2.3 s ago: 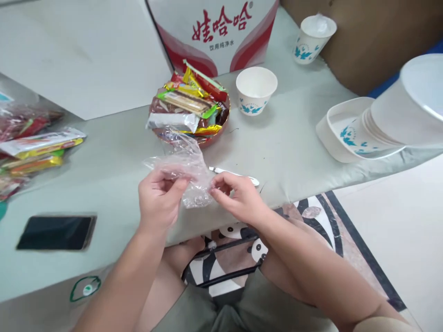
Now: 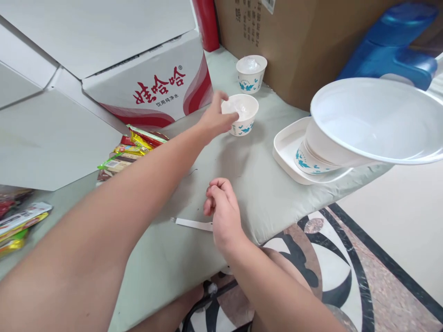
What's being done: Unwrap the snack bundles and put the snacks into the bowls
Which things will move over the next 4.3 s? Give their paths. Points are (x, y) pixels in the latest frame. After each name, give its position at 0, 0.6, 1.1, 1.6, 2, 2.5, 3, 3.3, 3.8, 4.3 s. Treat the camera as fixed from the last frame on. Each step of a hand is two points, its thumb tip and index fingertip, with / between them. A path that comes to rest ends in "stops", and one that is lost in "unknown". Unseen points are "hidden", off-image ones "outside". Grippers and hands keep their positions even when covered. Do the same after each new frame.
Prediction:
crumpled clear plastic wrapper: (242, 108) (250, 106) (222, 154) stops
white paper bowl with blue pattern: (242, 114) (249, 114) (223, 155) stops
red bowl full of snacks: (132, 155) (132, 155) (132, 155) (132, 155) (132, 178) (169, 87) (254, 93) (256, 101) (250, 96) (254, 92)
left hand: (236, 120)/(232, 103) (239, 123)/(241, 125) (205, 169)/(211, 150) (116, 208)/(122, 206) (123, 207)/(131, 194) (139, 135)/(156, 123) (223, 107)/(232, 105) (226, 116)/(236, 114) (223, 111)/(227, 112) (246, 127)/(243, 126)
right hand: (210, 187)/(210, 190) (211, 188)/(212, 190) (247, 179)/(252, 177) (223, 183)/(227, 182) (213, 185)/(217, 186) (246, 171)/(245, 160) (264, 147)/(271, 124) (257, 145)/(264, 127) (259, 146)/(263, 130) (261, 149)/(265, 137)

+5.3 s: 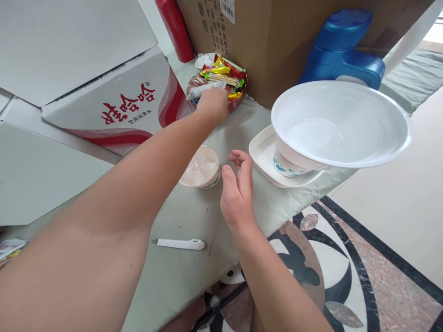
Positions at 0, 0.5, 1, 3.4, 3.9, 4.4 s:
red bowl full of snacks: (219, 83) (212, 78) (204, 73) hidden hidden hidden
left hand: (229, 110)/(223, 102) (220, 108)/(220, 104) (209, 95)/(207, 89) (16, 308)/(11, 313) (9, 312)/(1, 320) outside
right hand: (225, 167)/(230, 155) (213, 170)/(218, 158) (217, 163)/(223, 153) unknown

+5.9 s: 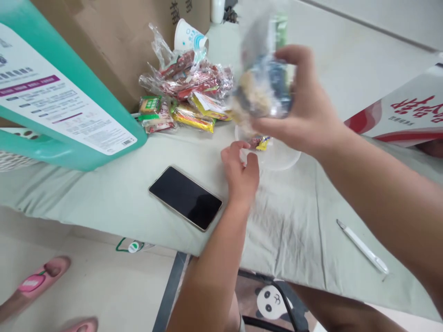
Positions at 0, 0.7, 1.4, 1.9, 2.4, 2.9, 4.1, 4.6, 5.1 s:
clear plastic bowl: (273, 148) (273, 148) (273, 148) (273, 148) (316, 168) (338, 176) stops
bundle of white and green snack packets: hidden (219, 101) (219, 101) (219, 101) (219, 101) (219, 101) (219, 101) (227, 82) hidden
dark red and yellow wrapped snack bundle: (259, 142) (266, 123) (306, 95) (250, 107) stops
white utility knife: (363, 247) (363, 247) (363, 247) (363, 247) (363, 247) (363, 247) (390, 229) (381, 225) (377, 224)
left hand: (249, 156)/(250, 147) (252, 158)/(253, 150) (262, 160)/(262, 157) (263, 165)/(265, 157) (287, 171)/(286, 156) (291, 163)/(288, 173) (271, 140)/(272, 136) (245, 114)/(239, 94) unknown

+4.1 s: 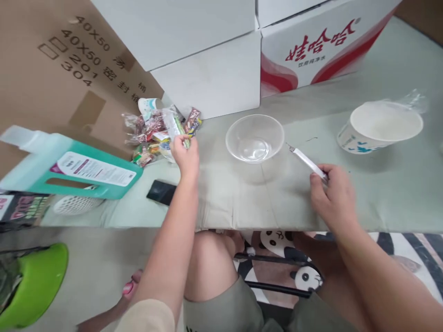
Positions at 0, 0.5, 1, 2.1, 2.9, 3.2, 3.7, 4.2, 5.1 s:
bundle of white and green snack packets: (174, 125) (174, 118) hidden (260, 184) (250, 187) (250, 185) (253, 184) (253, 183) (260, 182)
white utility knife: (309, 163) (291, 164) (285, 164) hidden (275, 199) (269, 198) (268, 195) (270, 197) (288, 184)
left hand: (193, 142)/(190, 140) (188, 132)/(172, 125) unknown
right hand: (311, 175)/(313, 173) (293, 174)/(294, 171) (289, 176)/(290, 172) (265, 206)/(274, 211) (263, 210)/(272, 213) (259, 208)/(269, 211) (257, 204)/(267, 208) (258, 203)/(269, 208) (290, 186)/(290, 204)

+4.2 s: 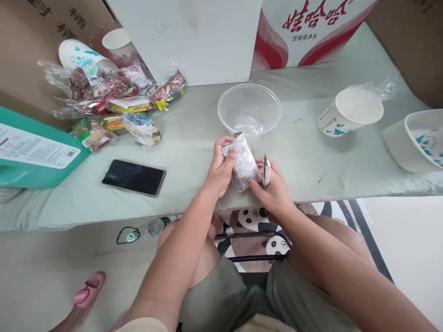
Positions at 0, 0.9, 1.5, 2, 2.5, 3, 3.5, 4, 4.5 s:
bundle of white and green snack packets: (242, 161) (251, 161) (245, 158) (223, 150) (211, 146) (254, 167) (238, 152) (258, 173) (272, 162)
white utility knife: (266, 172) (289, 156) (262, 180) (247, 185) (285, 153) (310, 160) (319, 164) stops
clear plastic wrapper sheet: hidden hidden hidden hidden hidden hidden (255, 187) (259, 210) (267, 194)
left hand: (238, 147)/(233, 142) (251, 179)/(249, 148) (254, 173)/(246, 149) (228, 155)/(210, 138) (204, 146)/(189, 132) (255, 166)/(247, 146) (240, 145)/(214, 127) (261, 164)/(246, 140) (263, 164)/(254, 170)
right hand: (250, 181)/(263, 185) (288, 159)/(285, 178) (259, 178)/(255, 187) (244, 188)/(246, 198) (285, 166)/(278, 168) (295, 163)/(295, 151) (268, 192)/(261, 196) (270, 172)/(271, 156) (275, 161)/(281, 152)

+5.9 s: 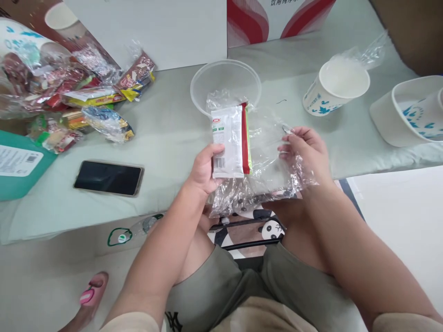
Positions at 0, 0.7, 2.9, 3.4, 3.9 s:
clear plastic bowl: (226, 88) (226, 88) (226, 88) (226, 88) (218, 99)
bundle of white and green snack packets: (230, 141) (231, 149) (273, 17) (214, 95) (210, 95)
clear plastic wrapper sheet: (267, 171) (243, 187) (221, 163) (219, 167) (229, 172)
left hand: (226, 146)/(235, 141) (219, 144)/(232, 139) (198, 136)/(191, 148) (200, 141)/(193, 151) (223, 153)/(218, 159)
right hand: (290, 133)/(295, 134) (245, 147)/(230, 149) (253, 67)/(266, 39) (222, 87)/(229, 74) (218, 102)/(214, 85)

